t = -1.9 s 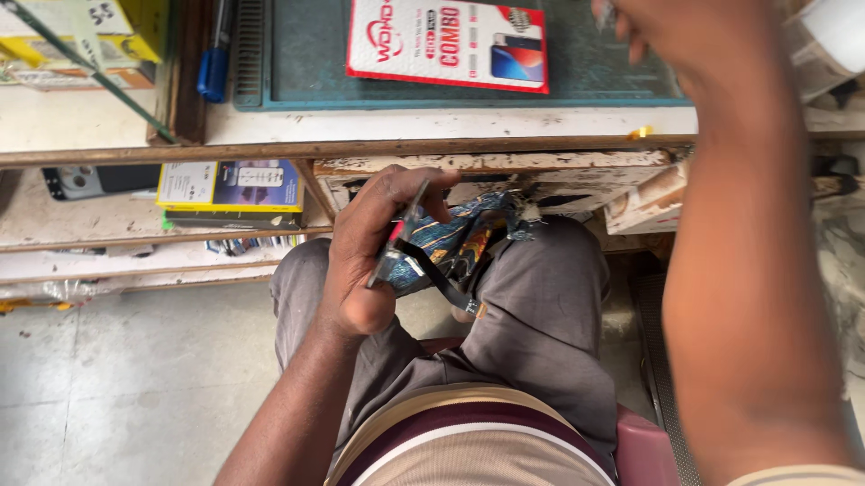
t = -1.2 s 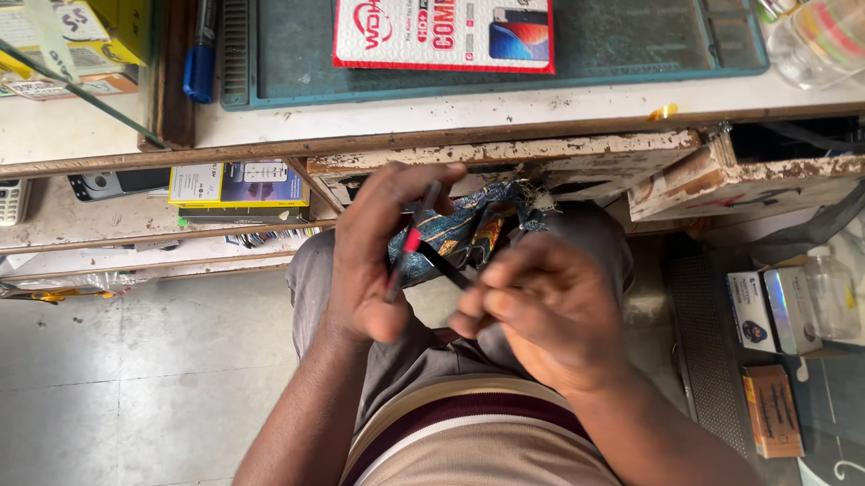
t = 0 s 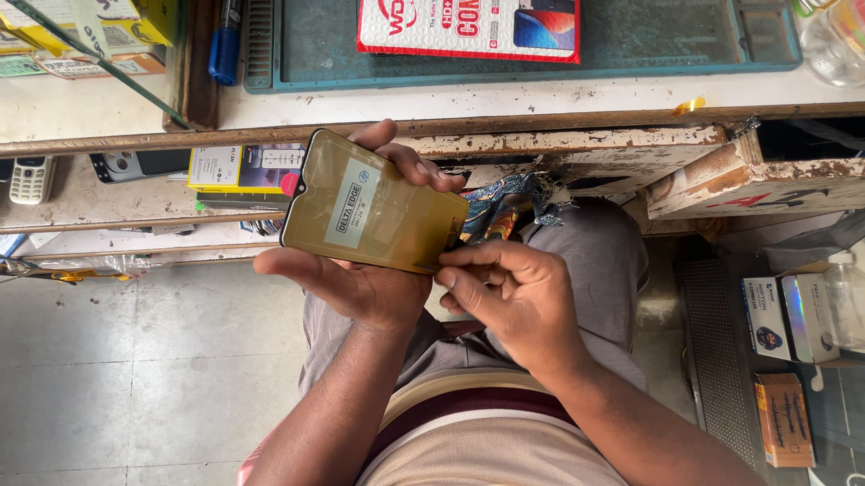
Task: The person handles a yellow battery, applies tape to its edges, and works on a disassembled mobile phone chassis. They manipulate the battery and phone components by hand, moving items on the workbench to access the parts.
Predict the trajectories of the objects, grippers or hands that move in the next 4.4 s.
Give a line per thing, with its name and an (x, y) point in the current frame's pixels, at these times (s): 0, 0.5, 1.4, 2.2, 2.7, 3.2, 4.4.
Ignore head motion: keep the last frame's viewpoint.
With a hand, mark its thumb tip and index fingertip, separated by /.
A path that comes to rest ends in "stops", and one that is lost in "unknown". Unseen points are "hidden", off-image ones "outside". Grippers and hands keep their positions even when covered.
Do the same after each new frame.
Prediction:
yellow-backed phone display panel: (376, 205) (374, 208) (392, 215) (411, 219) (414, 222) (406, 223) (415, 222)
clear protective film: (376, 205) (375, 208) (393, 215) (432, 224) outside (708, 24) (708, 24)
left hand: (257, 278)/(385, 152) (257, 286)/(384, 156) (283, 288)/(411, 158) (318, 284)/(432, 153) (317, 277)/(441, 161) (311, 268)/(434, 162) (277, 196)/(446, 133)
right hand: (453, 277)/(446, 260) (442, 285)/(437, 274) (449, 281)/(440, 263) (488, 250)/(496, 228) outside (826, 73)/(785, 24) (551, 301)/(527, 235)

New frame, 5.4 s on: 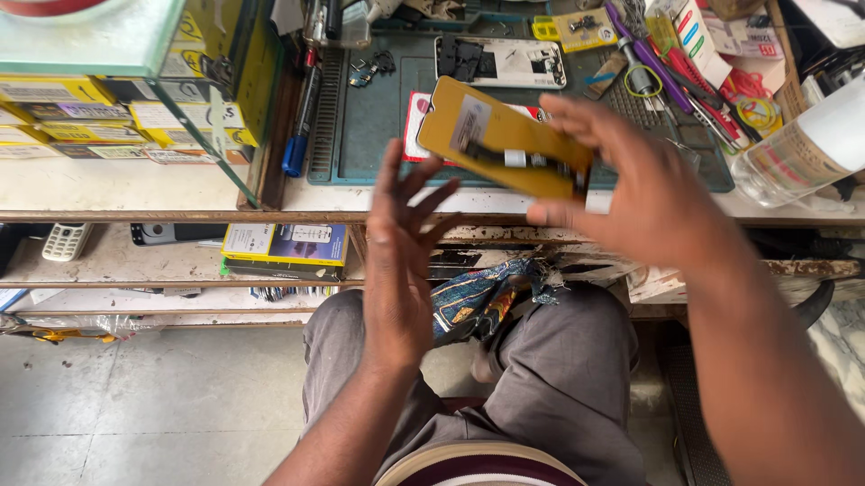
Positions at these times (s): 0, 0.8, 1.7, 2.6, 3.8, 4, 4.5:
yellow-backed phone display panel: (504, 140) (501, 124) outside outside stops
red and white combo box: (473, 132) (486, 142) outside outside stops
left hand: (379, 225)/(404, 145) (450, 186)/(406, 121) outside (397, 104)/(397, 55) (430, 162)/(417, 113) (433, 163)/(419, 124) (440, 163)/(425, 104)
right hand: (532, 222)/(549, 104) (528, 186)/(527, 110) outside outside (549, 169)/(538, 86) (549, 168)/(538, 83) (551, 162)/(543, 85)

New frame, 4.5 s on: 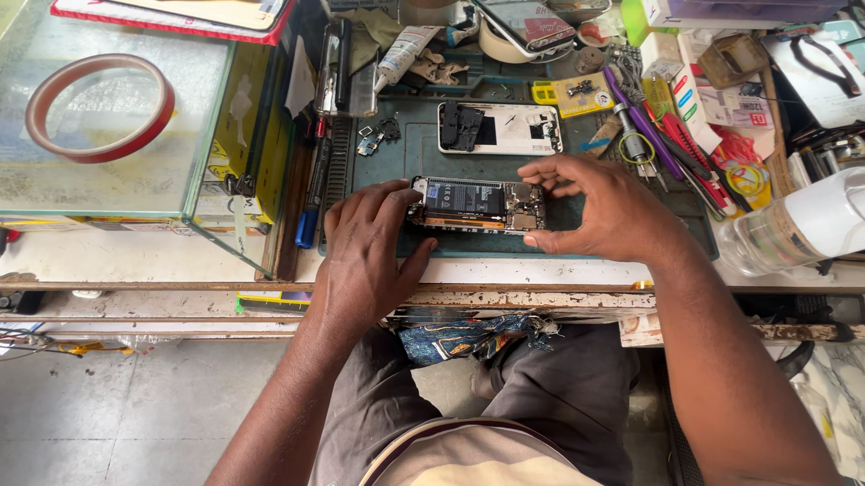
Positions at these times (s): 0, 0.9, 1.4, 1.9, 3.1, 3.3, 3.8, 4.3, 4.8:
open phone chassis with battery: (477, 207) (504, 176) (519, 136) (523, 137) (556, 144) (583, 147) (525, 223) (538, 223) (551, 236)
left hand: (427, 245)/(414, 194) (432, 198)/(439, 182) (471, 192)/(469, 182) (483, 190)/(484, 178) (488, 196)/(496, 187) (505, 200)/(516, 192) (457, 242)/(463, 233) (465, 232)/(468, 213) (463, 214)/(476, 196)
right hand: (530, 242)/(524, 171) (563, 200)/(566, 140) (525, 197)/(528, 158) (536, 192)/(536, 169) (528, 211)/(508, 194) (537, 191)/(506, 186) (594, 177)/(570, 143) (623, 196)/(614, 167) (654, 279)/(653, 228)

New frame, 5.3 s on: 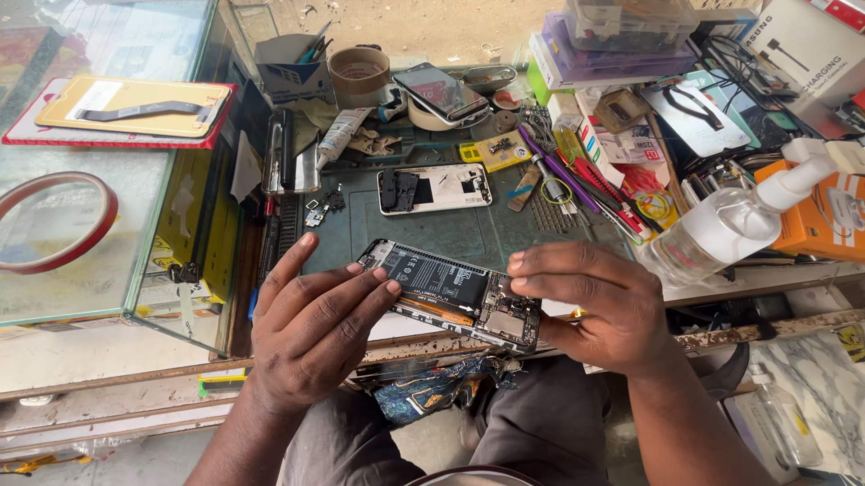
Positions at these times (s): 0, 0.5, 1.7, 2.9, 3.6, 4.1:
open phone chassis with battery: (449, 293) (447, 301) (476, 282) (475, 301) (457, 308) (434, 290)
phone motherboard: (508, 313) (496, 314) (519, 285) (512, 278) (494, 284) (476, 274)
left hand: (382, 297)/(397, 284) (385, 318)/(402, 295) (435, 312)/(435, 258) (463, 359)/(481, 264) (450, 363)/(453, 260) (431, 337)/(433, 242)
right hand: (518, 317)/(521, 282) (512, 311)/(512, 302) (525, 283)/(515, 294) (538, 307)/(545, 229) (512, 306)/(509, 253) (497, 300)/(493, 260)

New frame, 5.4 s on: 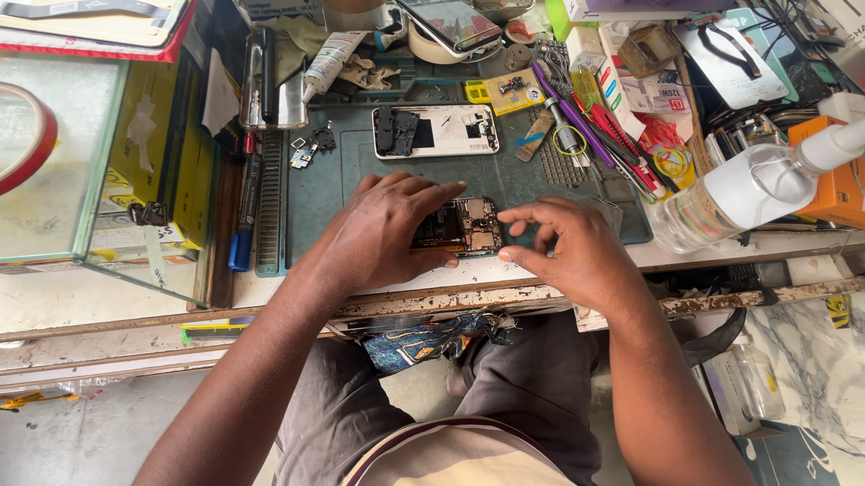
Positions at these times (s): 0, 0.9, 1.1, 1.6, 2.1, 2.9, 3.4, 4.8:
left hand: (451, 267)/(458, 182) (469, 247)/(475, 199) (470, 267)/(476, 184) (465, 265)/(471, 178) (463, 265)/(472, 181) (465, 271)/(470, 187) (465, 270)/(469, 188) (466, 271)/(463, 185)
right hand: (505, 256)/(505, 217) (515, 239)/(510, 220) (518, 218)/(511, 207) (503, 191)/(501, 193) (502, 194)/(500, 199) (501, 195)/(499, 203) (501, 194)/(499, 202) (492, 205)/(493, 188)

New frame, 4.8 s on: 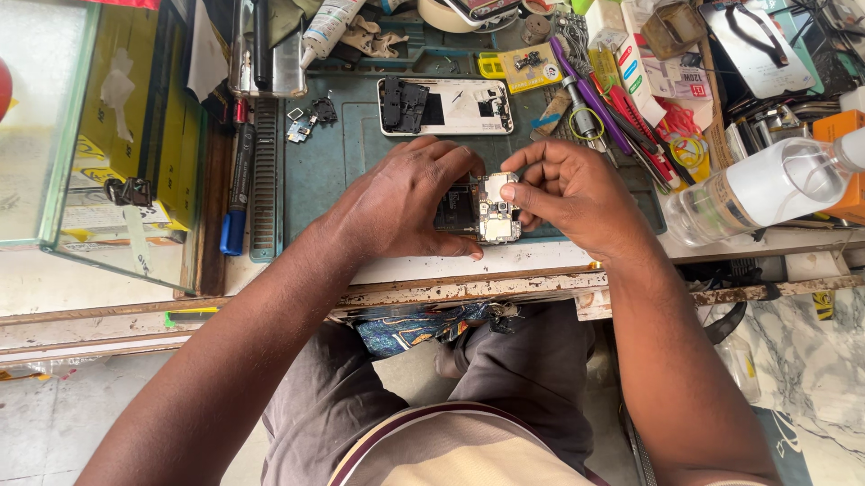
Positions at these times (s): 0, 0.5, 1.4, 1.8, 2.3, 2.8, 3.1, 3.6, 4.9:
left hand: (476, 263)/(477, 169) (456, 198)/(472, 186) (463, 206)/(475, 201) (449, 205)/(472, 201) (469, 241)/(474, 210) (472, 243)/(473, 211) (471, 244)/(471, 211) (465, 232)/(480, 199) (454, 256)/(494, 205)
right hand: (507, 192)/(507, 173) (511, 193)/(511, 173) (510, 196)/(509, 180) (501, 196)/(501, 185) (494, 196)/(499, 186) (505, 228)/(499, 185) (502, 232)/(496, 188) (502, 232)/(494, 187) (533, 216)/(522, 182)

